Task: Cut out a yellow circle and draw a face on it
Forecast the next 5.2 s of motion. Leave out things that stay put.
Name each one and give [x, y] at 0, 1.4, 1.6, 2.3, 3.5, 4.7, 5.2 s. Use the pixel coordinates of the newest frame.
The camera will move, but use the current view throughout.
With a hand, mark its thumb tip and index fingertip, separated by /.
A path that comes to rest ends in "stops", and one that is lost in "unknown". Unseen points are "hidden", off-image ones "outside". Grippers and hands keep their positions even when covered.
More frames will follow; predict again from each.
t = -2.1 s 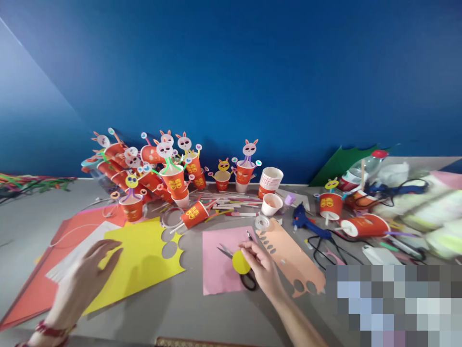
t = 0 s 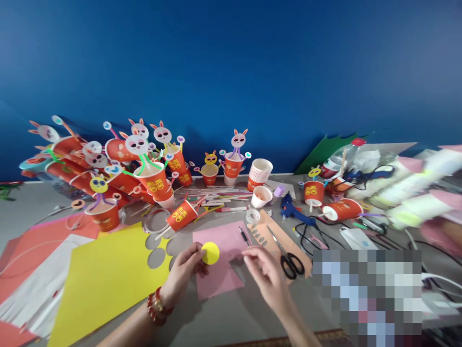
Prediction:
black-handled scissors: [284, 254] [284, 254] [284, 254] [281, 249] [230, 278] stops
left hand: [205, 248]/[203, 254] [209, 259]/[213, 247] [211, 259]/[215, 251] [215, 260]/[214, 267] [210, 259]/[208, 260] [211, 256]/[209, 256] [212, 255]/[210, 257]
right hand: [249, 258]/[245, 258] [222, 253]/[220, 247] [224, 252]/[218, 251] [271, 255]/[269, 251] [232, 299]/[232, 301] [228, 293]/[232, 299] [226, 293]/[234, 298]

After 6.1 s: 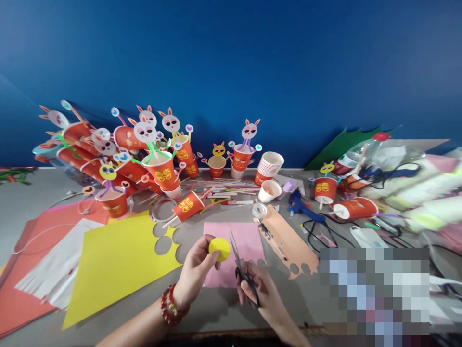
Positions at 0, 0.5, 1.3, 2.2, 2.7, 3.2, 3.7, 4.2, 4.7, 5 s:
yellow paper circle: [219, 249] [219, 254] [219, 255] [220, 255] [222, 260] [221, 261] [222, 262] [222, 261] [220, 258] [220, 258]
left hand: [220, 248]/[218, 248] [221, 251]/[221, 251] [222, 252]/[222, 252] [222, 252]/[222, 252] [225, 258]/[225, 260] [226, 258]/[226, 259] [226, 259]/[227, 260] [226, 259]/[225, 259] [224, 254]/[218, 254] [224, 254]/[219, 255]
right hand: [239, 280]/[244, 286] [242, 287]/[245, 290] [240, 289]/[245, 290] [238, 287]/[247, 291] [244, 291]/[247, 291] [243, 292]/[250, 292] [239, 292]/[252, 291] [240, 288]/[251, 292] [242, 294]/[245, 293] [241, 294]/[246, 293]

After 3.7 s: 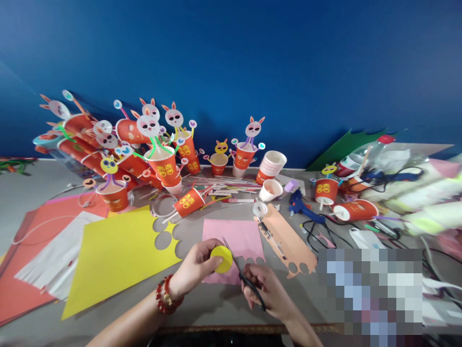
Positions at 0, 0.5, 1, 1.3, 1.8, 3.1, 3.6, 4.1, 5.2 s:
yellow paper circle: [222, 259] [222, 258] [220, 255] [220, 255] [220, 256] [223, 249] [222, 245] [224, 242] [224, 251]
black-handled scissors: [241, 273] [242, 272] [239, 272] [239, 272] [239, 272] [244, 266] [243, 265] [262, 255] [293, 246]
left hand: [226, 256]/[226, 257] [226, 256]/[225, 256] [224, 251]/[218, 251] [224, 251]/[219, 252] [225, 252]/[219, 252] [224, 248]/[219, 246] [223, 247]/[221, 246] [221, 248]/[224, 231] [217, 253]/[224, 241]
right hand: [238, 288]/[251, 288] [240, 285]/[250, 290] [242, 290]/[244, 290] [241, 291]/[244, 289] [241, 290]/[246, 289] [241, 275]/[243, 282] [240, 276]/[243, 283] [256, 261]/[263, 266] [291, 247]/[300, 250]

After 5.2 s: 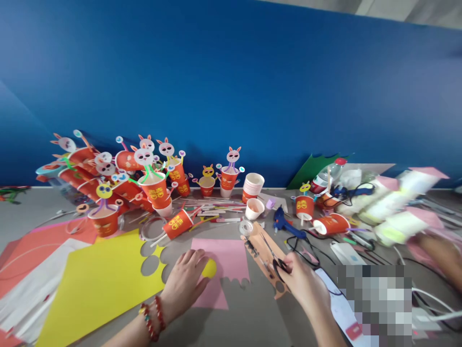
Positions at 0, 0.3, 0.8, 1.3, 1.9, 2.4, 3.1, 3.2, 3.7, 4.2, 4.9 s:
left hand: [204, 275]/[211, 262] [204, 275]/[209, 260] [205, 273]/[207, 259] [204, 272]/[205, 260] [203, 277]/[207, 257] [203, 270]/[206, 256] [202, 267]/[206, 255] [202, 267]/[207, 255] [205, 269]/[208, 255] stops
right hand: [276, 264]/[285, 266] [275, 265]/[283, 268] [225, 263]/[217, 263] [232, 253]/[220, 247] [236, 242]/[233, 239] [230, 251]/[224, 248] [224, 260]/[218, 252] stops

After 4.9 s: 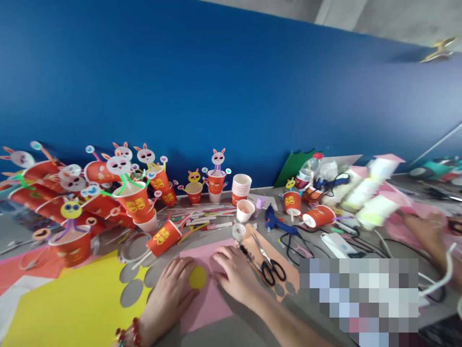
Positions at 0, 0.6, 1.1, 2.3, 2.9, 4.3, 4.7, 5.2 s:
left hand: [195, 286]/[199, 263] [197, 290]/[199, 263] [192, 289]/[184, 307] [199, 335]/outside [197, 333]/[206, 329] [194, 287]/[194, 259] [193, 285]/[197, 261] [192, 285]/[198, 262]
right hand: [216, 272]/[212, 262] [258, 229]/[252, 228] [262, 198]/[263, 205] [251, 248]/[261, 259] [248, 239]/[245, 238] [230, 242]/[227, 244] [231, 237]/[231, 239] [233, 236]/[233, 240]

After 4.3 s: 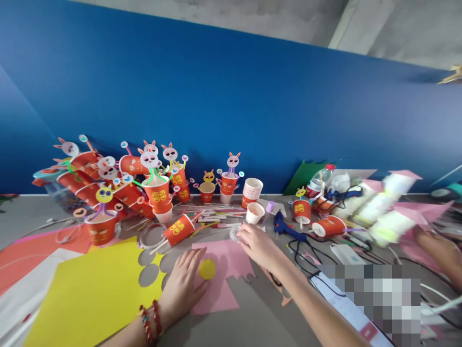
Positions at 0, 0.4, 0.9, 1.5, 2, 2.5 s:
red paper cup with straws: [179, 229] [179, 229] [179, 229] [180, 230] [155, 234] [169, 242]
left hand: [204, 277]/[206, 251] [203, 275]/[208, 253] [202, 275]/[209, 255] [182, 241]/[180, 221] [157, 244]/[152, 221] [164, 253]/[170, 229]
right hand: [239, 240]/[237, 242] [240, 236]/[239, 238] [242, 236]/[241, 239] [234, 269]/[225, 262] [233, 274]/[225, 264] [233, 269]/[224, 262]

